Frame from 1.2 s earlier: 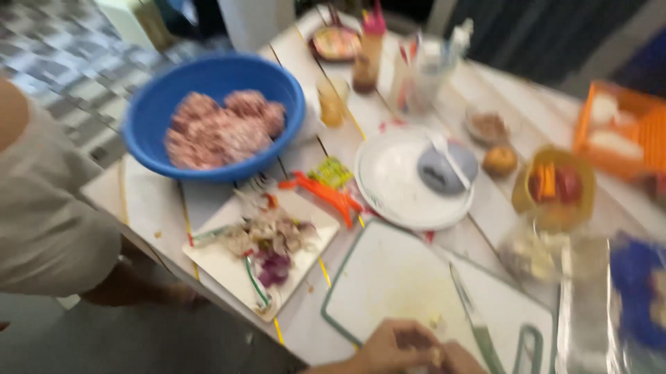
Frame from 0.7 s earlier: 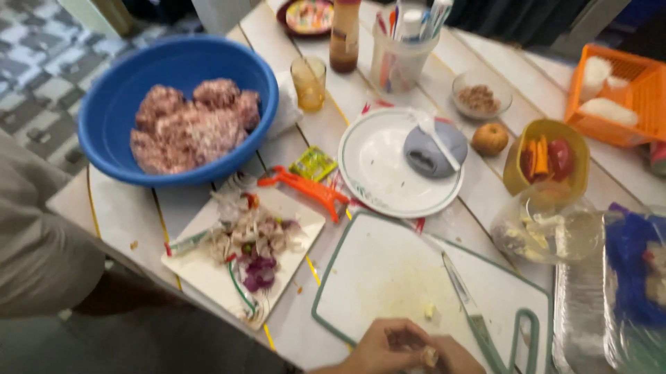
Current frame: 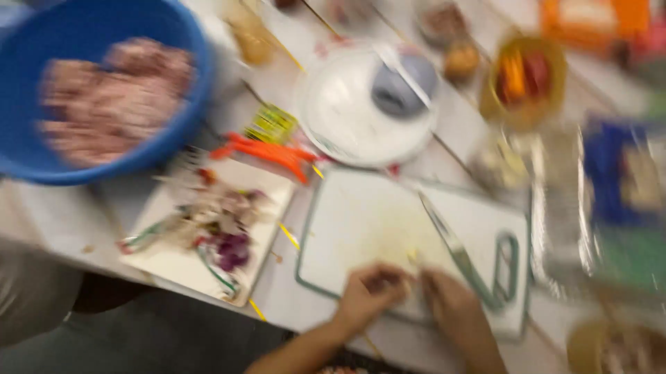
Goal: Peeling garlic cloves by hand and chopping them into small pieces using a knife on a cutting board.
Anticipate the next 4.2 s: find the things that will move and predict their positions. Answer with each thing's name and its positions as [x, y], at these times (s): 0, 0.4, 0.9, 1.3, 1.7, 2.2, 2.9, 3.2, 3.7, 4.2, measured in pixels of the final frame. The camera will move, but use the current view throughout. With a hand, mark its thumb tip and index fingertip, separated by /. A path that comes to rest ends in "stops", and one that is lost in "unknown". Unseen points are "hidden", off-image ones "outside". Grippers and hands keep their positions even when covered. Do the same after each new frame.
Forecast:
partly peeled garlic clove: [409, 280] [389, 274] [390, 280] [389, 280] [388, 286] stops
left hand: [407, 289]/[405, 278] [393, 276]/[388, 263] [395, 284]/[390, 270] [393, 284]/[388, 271] [393, 288]/[389, 277] stops
right hand: [425, 287]/[422, 277] [456, 268]/[444, 261] [420, 286]/[411, 265] [416, 283]/[410, 267] [414, 282]/[409, 269] [416, 282]/[413, 273] [416, 280]/[413, 271] [415, 281]/[413, 270] [413, 285]/[416, 282] [416, 284]/[415, 266]

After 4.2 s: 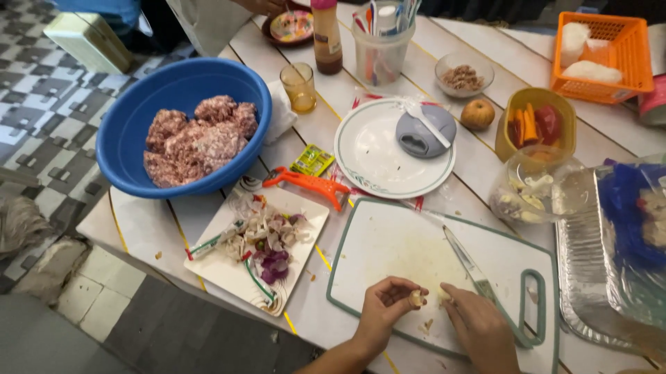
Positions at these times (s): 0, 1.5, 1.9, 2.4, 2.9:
right hand: [446, 304]/[444, 285] [447, 306]/[441, 291] [443, 307]/[441, 291] [444, 304]/[441, 294] [440, 306]/[443, 304]

